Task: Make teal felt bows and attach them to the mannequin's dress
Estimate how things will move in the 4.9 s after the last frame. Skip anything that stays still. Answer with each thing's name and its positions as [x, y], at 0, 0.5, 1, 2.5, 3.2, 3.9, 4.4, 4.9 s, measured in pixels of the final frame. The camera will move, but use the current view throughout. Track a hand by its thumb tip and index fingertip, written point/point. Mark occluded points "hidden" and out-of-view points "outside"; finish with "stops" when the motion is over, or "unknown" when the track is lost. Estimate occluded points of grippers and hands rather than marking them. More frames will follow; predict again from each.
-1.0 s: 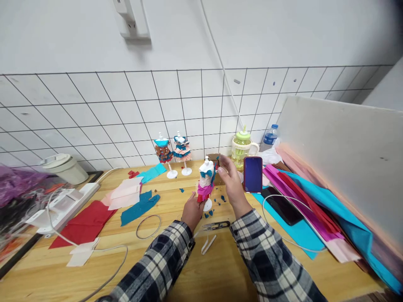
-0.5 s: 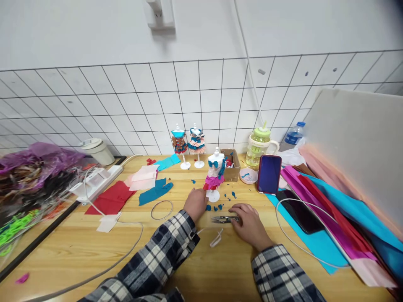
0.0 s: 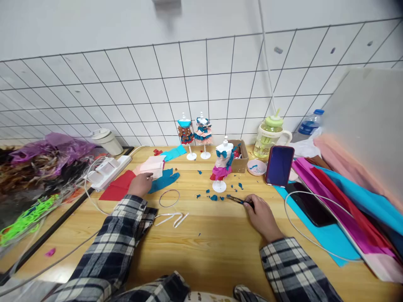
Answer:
black thread snips: [239, 200] [243, 196] [240, 199] [240, 199] [240, 199] [236, 200] [218, 208] [211, 211]
large teal felt piece: [164, 180] [163, 181] [198, 203] [206, 220] [204, 224] [195, 206] stops
left hand: [153, 178]/[153, 175] [159, 183]/[156, 182] [195, 205]/[199, 196] [213, 215]/[209, 219] [211, 229]/[209, 228] [203, 206]/[205, 207] [204, 201]/[204, 204] [205, 205]/[203, 206]
right hand: [247, 203]/[247, 203] [250, 202]/[247, 198] [226, 208]/[223, 194] [222, 209]/[221, 203] [227, 201]/[220, 202] [237, 202]/[235, 198] [219, 207]/[216, 215] [213, 210]/[211, 217]

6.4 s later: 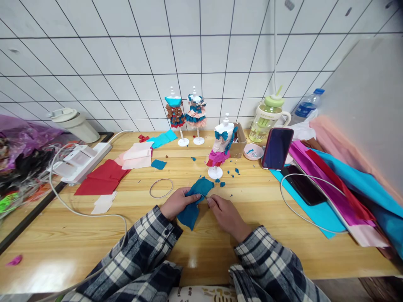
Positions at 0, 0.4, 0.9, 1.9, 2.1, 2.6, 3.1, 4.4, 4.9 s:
large teal felt piece: [193, 203] [194, 206] [195, 206] [196, 211] stops

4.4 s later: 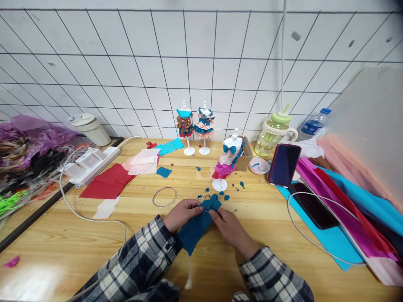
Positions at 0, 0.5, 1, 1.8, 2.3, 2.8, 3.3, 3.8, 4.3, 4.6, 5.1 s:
black thread snips: [210, 212] [211, 212] [210, 213] [209, 214] [206, 212] [206, 211] [216, 223] [238, 215] stops
large teal felt piece: [197, 225] [199, 225] [199, 226] [198, 231] [196, 231] [198, 230] [192, 218] [199, 219] [198, 228] [194, 223] [188, 218]
bunch of tiny teal felt scraps: [219, 195] [219, 195] [219, 195] [219, 195] [219, 195] [219, 195] [219, 195] [219, 195] [209, 198] [206, 198] [200, 198]
left hand: [206, 208]/[207, 211] [209, 210]/[209, 213] [209, 212]/[209, 215] [208, 213]/[206, 219] [208, 215]/[205, 221] [208, 214]/[203, 220] [200, 200]/[203, 198] [205, 216]/[207, 217] [204, 231]/[202, 231] [198, 211]/[194, 216] [191, 209]/[192, 203]
right hand: [211, 210]/[208, 216] [212, 211]/[211, 219] [212, 213]/[210, 218] [212, 212]/[216, 225] [210, 210]/[211, 225] [209, 211]/[210, 222] [219, 219]/[217, 227] [239, 189]/[240, 179] [211, 205]/[212, 192] [201, 185]/[197, 174] [208, 205]/[201, 197]

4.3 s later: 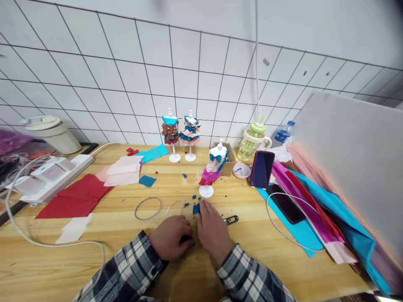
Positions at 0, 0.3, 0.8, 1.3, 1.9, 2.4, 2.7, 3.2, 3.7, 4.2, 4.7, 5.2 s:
large teal felt piece: [185, 240] [181, 235] [175, 230] [181, 217] [177, 227] [174, 228] [174, 228] [177, 227] [179, 227] [182, 227] [174, 228] [174, 228]
bunch of tiny teal felt scraps: [196, 207] [193, 207] [187, 208] [201, 214] [192, 212] [188, 214] [210, 197] [251, 166] hidden hidden hidden hidden
left hand: [192, 242]/[189, 243] [185, 222]/[181, 228] [177, 220]/[178, 213] [185, 216]/[186, 198] [181, 219]/[182, 213] [181, 222]/[179, 217] [182, 223]/[178, 217] [182, 220]/[181, 218] [185, 221]/[183, 220] [190, 231]/[187, 219] [188, 242]/[181, 215] [182, 243]/[175, 233]
right hand: [198, 214]/[199, 200] [188, 194]/[183, 183] [195, 215]/[188, 206] [220, 199]/[224, 190] [198, 217]/[191, 201] [182, 215]/[184, 199] [189, 209]/[191, 210] [252, 151]/[251, 164] [222, 146]/[222, 147] [222, 144]/[219, 146] [228, 133]/[225, 134] [232, 182]/[230, 182]

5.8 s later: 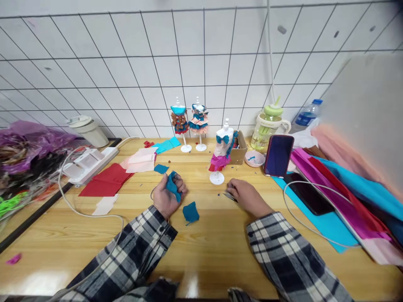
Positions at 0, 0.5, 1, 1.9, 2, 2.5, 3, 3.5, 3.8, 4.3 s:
black thread snips: [230, 196] [213, 214] [232, 205] [208, 236] [209, 238] [245, 168] [226, 177] [212, 200] [220, 201] [211, 201]
large teal felt piece: [173, 185] [178, 196] [172, 186] [169, 188] [175, 191] [191, 197] [193, 197] [198, 209] [200, 215] [192, 198]
small teal felt offcut: [191, 212] [191, 212] [223, 197] stops
left hand: [169, 174]/[180, 179] [183, 184]/[183, 188] [174, 177]/[177, 181] [169, 183]/[169, 181] [175, 185]/[175, 183] [191, 193]/[192, 193] [194, 193]/[193, 189] [204, 208]/[200, 205] [204, 217]/[204, 213] [197, 197]/[197, 198]
right hand: [229, 189]/[230, 191] [210, 209]/[207, 198] [226, 200]/[229, 196] [215, 237]/[203, 224] [217, 233]/[207, 225] [246, 171]/[244, 170] [230, 174]/[227, 169] [208, 195]/[206, 195] [210, 193]/[209, 193] [212, 195]/[210, 203]

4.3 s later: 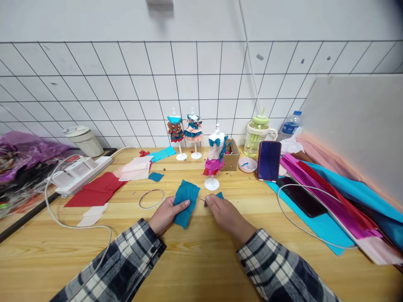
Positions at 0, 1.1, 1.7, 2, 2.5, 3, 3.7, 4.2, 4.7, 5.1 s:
black thread snips: [203, 200] [202, 206] stops
large teal felt piece: [186, 203] [187, 204] [188, 205] [189, 206] [190, 205] [192, 207] [193, 209] [194, 211] [193, 211] [193, 217]
left hand: [191, 202]/[192, 203] [192, 202]/[193, 200] [195, 205]/[195, 203] [195, 206]/[195, 202] [195, 205]/[196, 203] [197, 209]/[197, 207] [198, 210]/[198, 208] [199, 209]/[200, 208] [195, 203]/[197, 209] [198, 210]/[198, 218]

